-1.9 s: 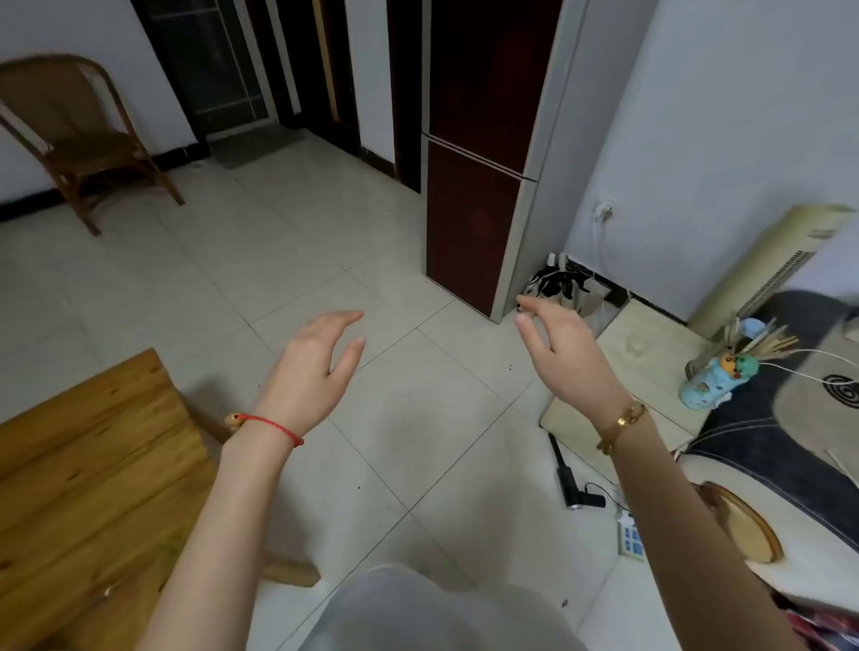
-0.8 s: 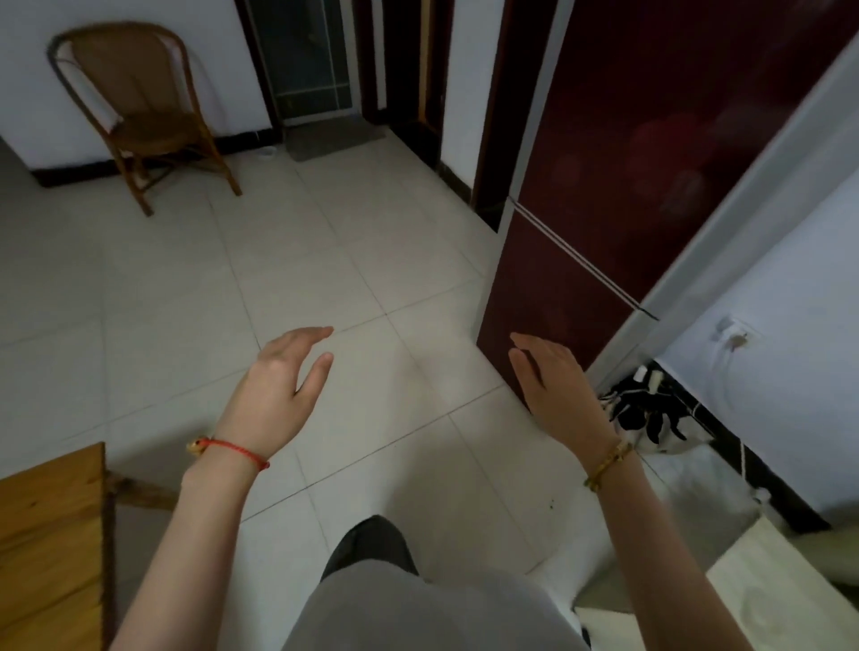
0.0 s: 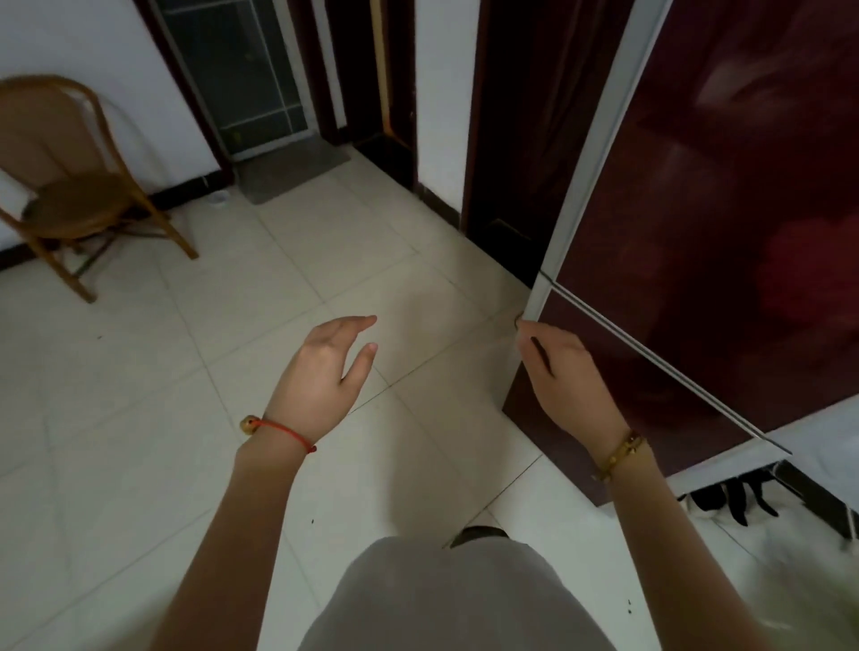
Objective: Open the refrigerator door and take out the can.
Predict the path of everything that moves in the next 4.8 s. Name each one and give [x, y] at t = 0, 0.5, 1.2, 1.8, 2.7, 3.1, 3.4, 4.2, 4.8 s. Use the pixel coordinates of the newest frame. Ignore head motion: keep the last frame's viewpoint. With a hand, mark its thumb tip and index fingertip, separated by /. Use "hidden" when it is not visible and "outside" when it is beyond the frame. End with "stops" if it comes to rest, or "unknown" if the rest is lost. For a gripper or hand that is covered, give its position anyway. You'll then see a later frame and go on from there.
dark red upper refrigerator door: [732, 215] [732, 215] [732, 215] [732, 215] outside [845, 204] [813, 228] outside outside
left hand: [370, 345]/[374, 320] [457, 229]/[465, 214] [514, 161]/[532, 144] [549, 121]/[574, 102] [578, 125]/[608, 93] [554, 123]/[574, 115] [537, 142]/[549, 152] [587, 180]/[624, 147] [608, 261]/[669, 230]
right hand: [529, 343]/[532, 355] [549, 262]/[547, 264] [565, 209]/[576, 215] [550, 162]/[575, 166] [564, 143]/[604, 139] [542, 169]/[590, 166] [520, 179]/[571, 188] [521, 297]/[559, 313] [573, 472]/[627, 515]

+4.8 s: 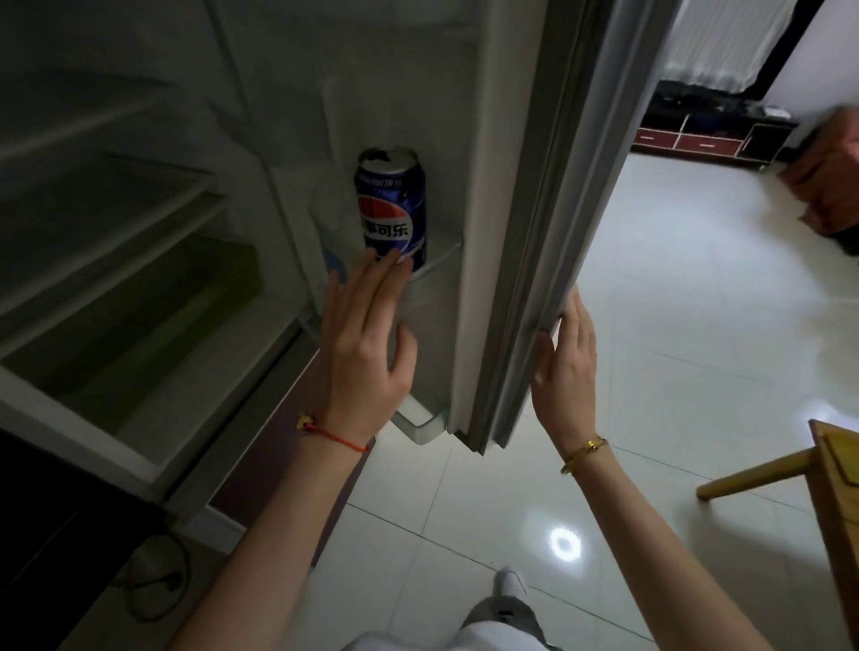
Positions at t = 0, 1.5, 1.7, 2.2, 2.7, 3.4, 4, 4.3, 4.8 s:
dark red upper refrigerator door: [429, 188] [396, 135] [391, 126] [373, 124] [372, 121] [388, 109] [417, 116] [436, 130] [430, 163]
blue Pepsi can: [391, 208] [391, 208] [391, 208] [518, 94] [514, 93] [559, 67] [606, 132] [619, 165] [632, 238]
left hand: [400, 320]/[397, 263] [519, 171]/[528, 135] [519, 154]/[523, 123] [538, 96]/[486, 80] [535, 92]/[499, 89] [577, 67]/[547, 54] [626, 131]/[587, 117] [632, 167]/[609, 149] [650, 237]/[609, 220]
right hand: [548, 331]/[569, 291] [578, 177]/[570, 157] [572, 163]/[561, 145] [556, 152]/[543, 138] [549, 140]/[542, 144] [558, 139]/[556, 149] [589, 160]/[575, 164] [593, 184]/[583, 159] [594, 243]/[584, 208]

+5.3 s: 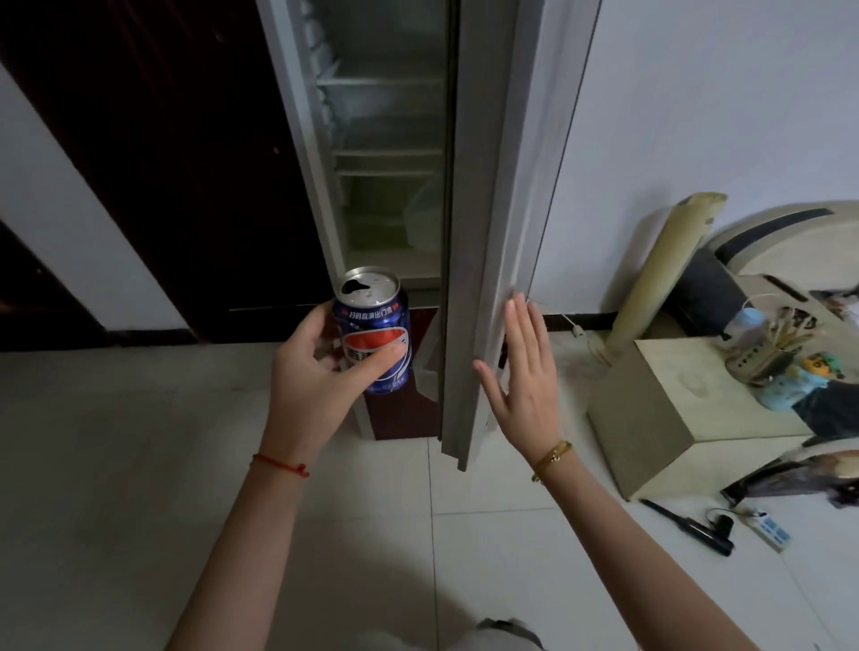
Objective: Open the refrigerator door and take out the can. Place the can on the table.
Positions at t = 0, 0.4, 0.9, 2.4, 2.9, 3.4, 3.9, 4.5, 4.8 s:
dark red upper refrigerator door: [510, 208] [477, 191] [450, 147] [425, 176] [425, 176] [425, 176] [425, 176] hidden hidden
blue Pepsi can: [373, 332] [305, 320] [268, 262] [262, 187] [322, 234] [389, 322] [368, 602] hidden hidden
left hand: [402, 352]/[368, 300] [332, 337]/[296, 295] [294, 274]/[260, 248] [277, 205]/[264, 171] [322, 252]/[337, 224] [373, 340]/[410, 305] [343, 598]/[409, 590] unknown
right hand: [478, 357]/[514, 305] [381, 325]/[413, 274] [348, 273]/[344, 233] [317, 225]/[310, 234] [354, 281]/[339, 279] [403, 377]/[393, 365] outside/[373, 623] outside unknown

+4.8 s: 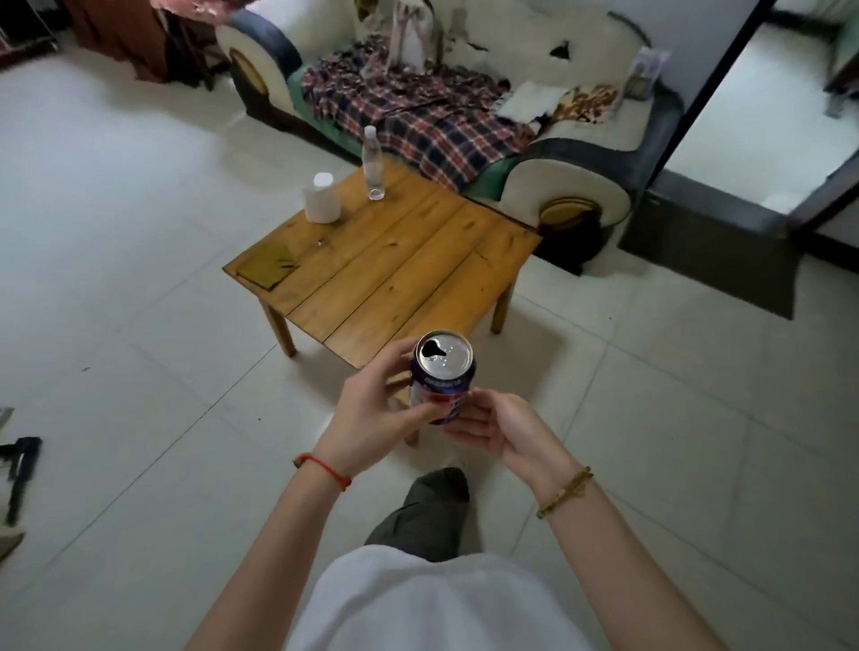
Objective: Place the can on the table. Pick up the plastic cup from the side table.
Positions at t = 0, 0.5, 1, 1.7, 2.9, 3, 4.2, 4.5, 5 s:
blue Pepsi can: [442, 378] [532, 228] [538, 155] [505, 119] [442, 216] [443, 219] stops
left hand: [448, 408]/[435, 344] [537, 249]/[528, 204] [548, 169]/[532, 136] [513, 132]/[492, 108] [452, 224]/[433, 207] [453, 228]/[434, 211] [466, 217]/[450, 220] [471, 222]/[450, 222] [449, 335]/[425, 340]
right hand: [470, 395]/[443, 404] [546, 266]/[525, 265] [542, 191]/[526, 200] [505, 149]/[497, 161] [456, 218]/[441, 211] [457, 220]/[442, 213] [485, 192]/[470, 188] [476, 181]/[457, 178] [437, 254]/[412, 254]

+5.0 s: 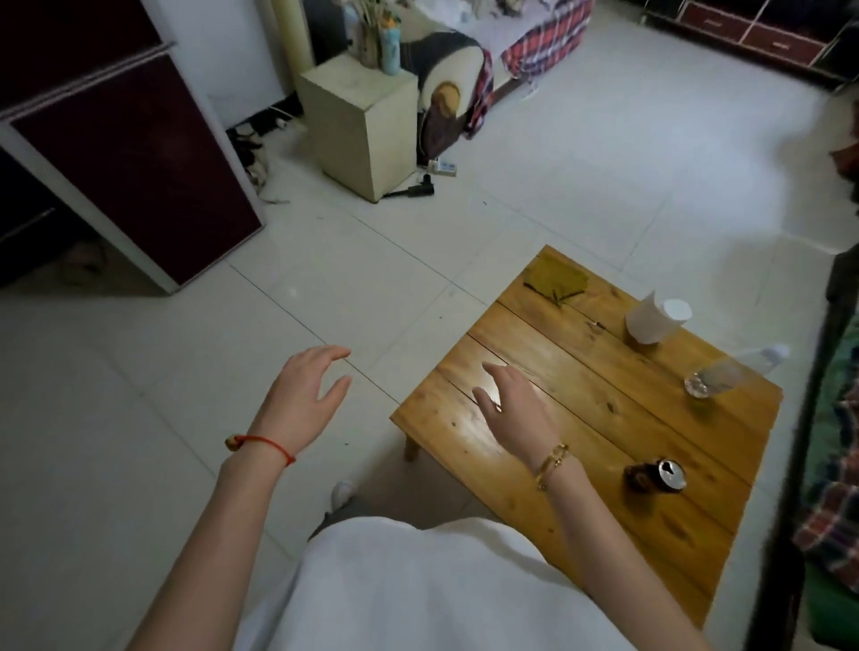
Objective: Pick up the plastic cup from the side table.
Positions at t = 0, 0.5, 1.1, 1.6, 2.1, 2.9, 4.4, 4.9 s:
clear plastic cup: hidden hidden [344, 73] [344, 73] [344, 73] [344, 73] [351, 77] [350, 49]
left hand: [344, 378]/[346, 354] [165, 311]/[170, 286] [141, 198]/[144, 182] [139, 90]/[140, 76] [170, 33]/[174, 22] outside [349, 78]/[350, 68] [349, 44]/[351, 40]
right hand: [477, 384]/[485, 360] [313, 305]/[326, 285] [264, 203]/[276, 192] [243, 92]/[251, 86] [252, 43]/[263, 41] outside/[312, 1] [363, 75]/[362, 78] [358, 53]/[355, 56]

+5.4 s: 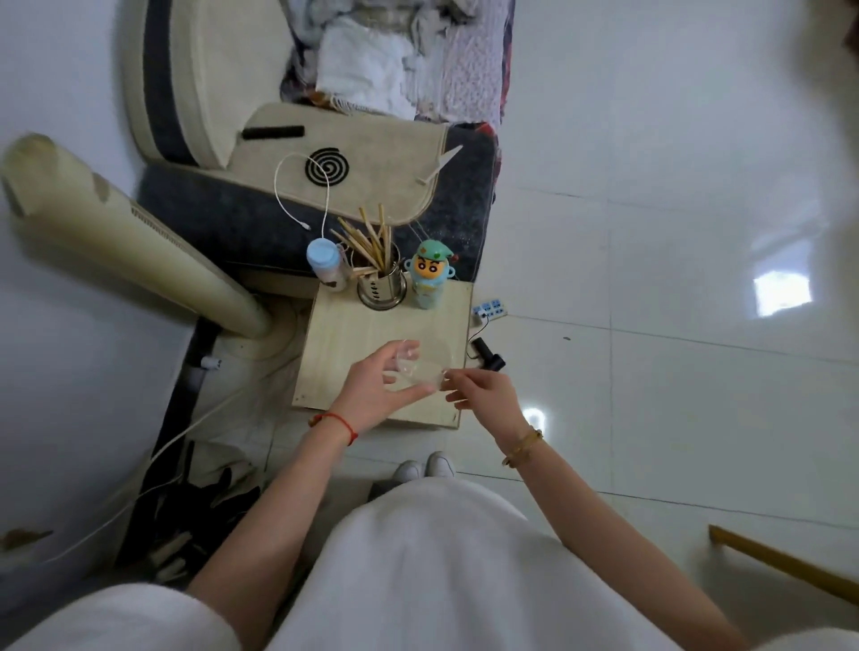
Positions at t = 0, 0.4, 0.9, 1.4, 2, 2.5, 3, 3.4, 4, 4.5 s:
clear plastic cup: [420, 368] [502, 423] outside outside outside hidden hidden hidden hidden outside
left hand: [435, 387]/[419, 345] [503, 456]/[507, 398] outside outside outside unknown
right hand: [455, 377]/[444, 378] [523, 452]/[510, 447] outside outside outside unknown

